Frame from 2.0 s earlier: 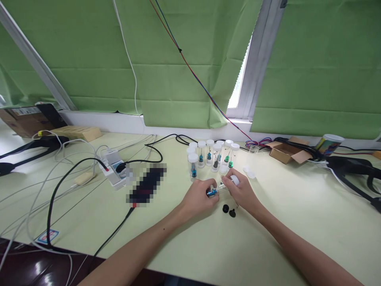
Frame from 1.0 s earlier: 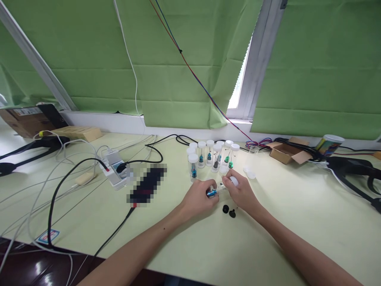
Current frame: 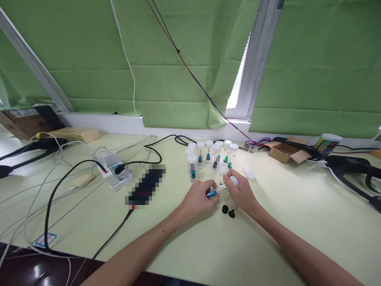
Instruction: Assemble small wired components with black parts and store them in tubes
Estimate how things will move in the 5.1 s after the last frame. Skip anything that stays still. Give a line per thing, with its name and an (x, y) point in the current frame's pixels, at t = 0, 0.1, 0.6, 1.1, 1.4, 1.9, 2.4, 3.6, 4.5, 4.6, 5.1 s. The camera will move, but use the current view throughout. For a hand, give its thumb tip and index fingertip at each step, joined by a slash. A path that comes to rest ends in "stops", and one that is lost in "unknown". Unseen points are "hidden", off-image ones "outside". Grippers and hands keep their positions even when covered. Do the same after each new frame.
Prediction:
clear tube with white cap and blue probe: (223, 188) (222, 188) (224, 184) (224, 186) (224, 186) (224, 187) (224, 187) (226, 187) (226, 186) (226, 185) (226, 178)
left hand: (215, 196)/(215, 195) (215, 196)/(216, 195) (220, 195)/(218, 196) (221, 197)/(219, 199) (222, 197)/(217, 200) (221, 199)/(216, 202) (222, 201)/(220, 204) (215, 194)/(216, 194) (219, 193)/(218, 195) (221, 192)/(219, 194) (222, 189)/(218, 174)
right hand: (225, 176)/(229, 184) (225, 176)/(229, 184) (221, 179)/(223, 175) (222, 177)/(222, 176) (223, 177)/(222, 177) (225, 177)/(225, 179) (226, 176)/(228, 179) (232, 175)/(231, 183) (234, 172)/(231, 179) (232, 172)/(231, 174) (226, 173)/(231, 172)

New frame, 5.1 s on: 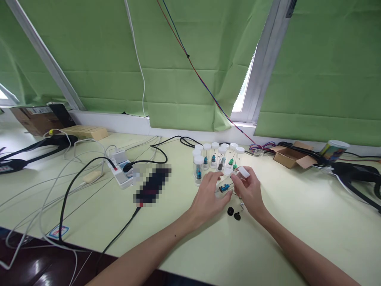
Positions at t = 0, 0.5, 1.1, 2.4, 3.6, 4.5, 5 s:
clear tube with white cap and blue probe: (233, 180) (222, 166) (211, 164) stops
left hand: (229, 191)/(225, 176) (237, 214)/(229, 224) (235, 212)/(226, 222) (218, 190)/(221, 183) (218, 187)/(219, 189) (229, 210)/(230, 210) (230, 209)/(228, 206)
right hand: (233, 175)/(238, 174) (216, 163)/(223, 159) (209, 163)/(213, 153) (234, 191)/(232, 192) (232, 189)/(230, 194) (238, 176)/(240, 176) (240, 175)/(242, 173)

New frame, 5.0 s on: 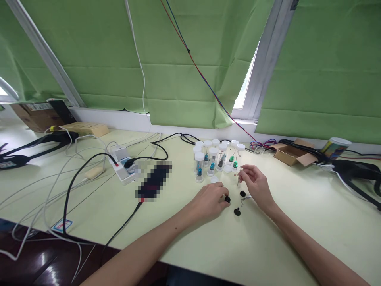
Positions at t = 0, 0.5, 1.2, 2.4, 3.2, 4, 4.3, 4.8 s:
blue probe body: (208, 193) (208, 193) (214, 193) (218, 188) (218, 187) (218, 186) stops
thin metal stylus pin: (238, 180) (241, 179) (231, 181) (228, 182) (228, 181) (221, 175) stops
left hand: (230, 204)/(228, 201) (221, 201)/(213, 187) (219, 197)/(215, 195) (224, 186)/(223, 194) (224, 185)/(229, 191) (225, 178)/(222, 184) stops
right hand: (240, 171)/(242, 169) (243, 170)/(241, 167) (238, 173)/(240, 175) (236, 177)/(237, 177) (236, 177)/(235, 178) (228, 186)/(224, 185) (224, 184)/(223, 187) (224, 184)/(227, 190)

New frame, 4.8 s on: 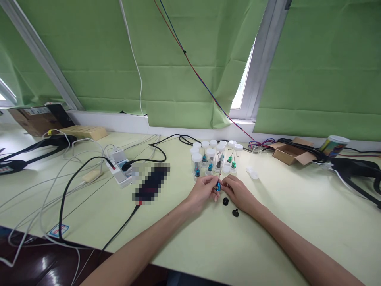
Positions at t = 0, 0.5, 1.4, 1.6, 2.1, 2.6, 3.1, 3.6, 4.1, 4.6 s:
thin metal stylus pin: (220, 176) (221, 176) (221, 177) (221, 177) (220, 176) (217, 176) (220, 178) (224, 180) (225, 177) (227, 182)
left hand: (221, 176)/(222, 185) (222, 177)/(223, 185) (222, 175)/(224, 186) (222, 176)/(225, 185) (220, 175)/(218, 184) (220, 175)/(218, 183) (222, 178)/(221, 185) (227, 179)/(226, 191) (226, 184)/(226, 190) (225, 190)/(225, 191)
right hand: (223, 185)/(225, 191) (224, 185)/(226, 191) (226, 182)/(227, 187) (226, 181)/(227, 187) (228, 180)/(228, 185) (228, 179)/(229, 184) (224, 184)/(224, 188) (233, 177)/(231, 182) stops

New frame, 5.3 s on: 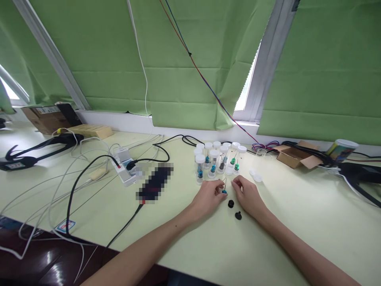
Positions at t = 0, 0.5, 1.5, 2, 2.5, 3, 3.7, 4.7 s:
left hand: (226, 194)/(227, 190) (216, 187)/(212, 192) (186, 194)/(184, 188) (223, 194)/(221, 192) (224, 194)/(224, 196) (223, 194)/(225, 196) (228, 190)/(229, 191) (234, 190)/(236, 192)
right hand: (233, 182)/(234, 188) (230, 186)/(232, 191) (232, 183)/(237, 192) (233, 184)/(233, 190) (231, 190)/(231, 191) (232, 189)/(233, 193) (234, 182)/(234, 188) (231, 184)/(230, 190)

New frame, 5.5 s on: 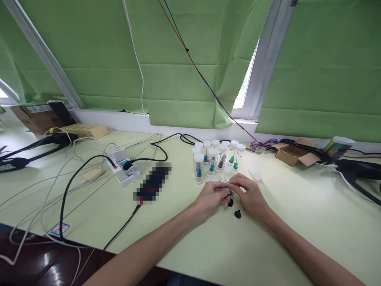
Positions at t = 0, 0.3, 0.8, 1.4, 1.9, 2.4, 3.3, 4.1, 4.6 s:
blue probe body: (229, 191) (230, 191) (227, 187) (226, 188) (226, 189) (226, 189) (224, 186) stops
small metal wrench: hidden hidden hidden (244, 203) (244, 203) (241, 199) (232, 194) (230, 191) (230, 190)
right hand: (230, 183)/(228, 189) (230, 183)/(229, 189) (233, 180)/(230, 184) (247, 197)/(244, 201) (255, 199)/(252, 195) (247, 196)/(249, 197) (236, 194)/(237, 197) (237, 189)/(237, 197) (240, 189)/(238, 197)

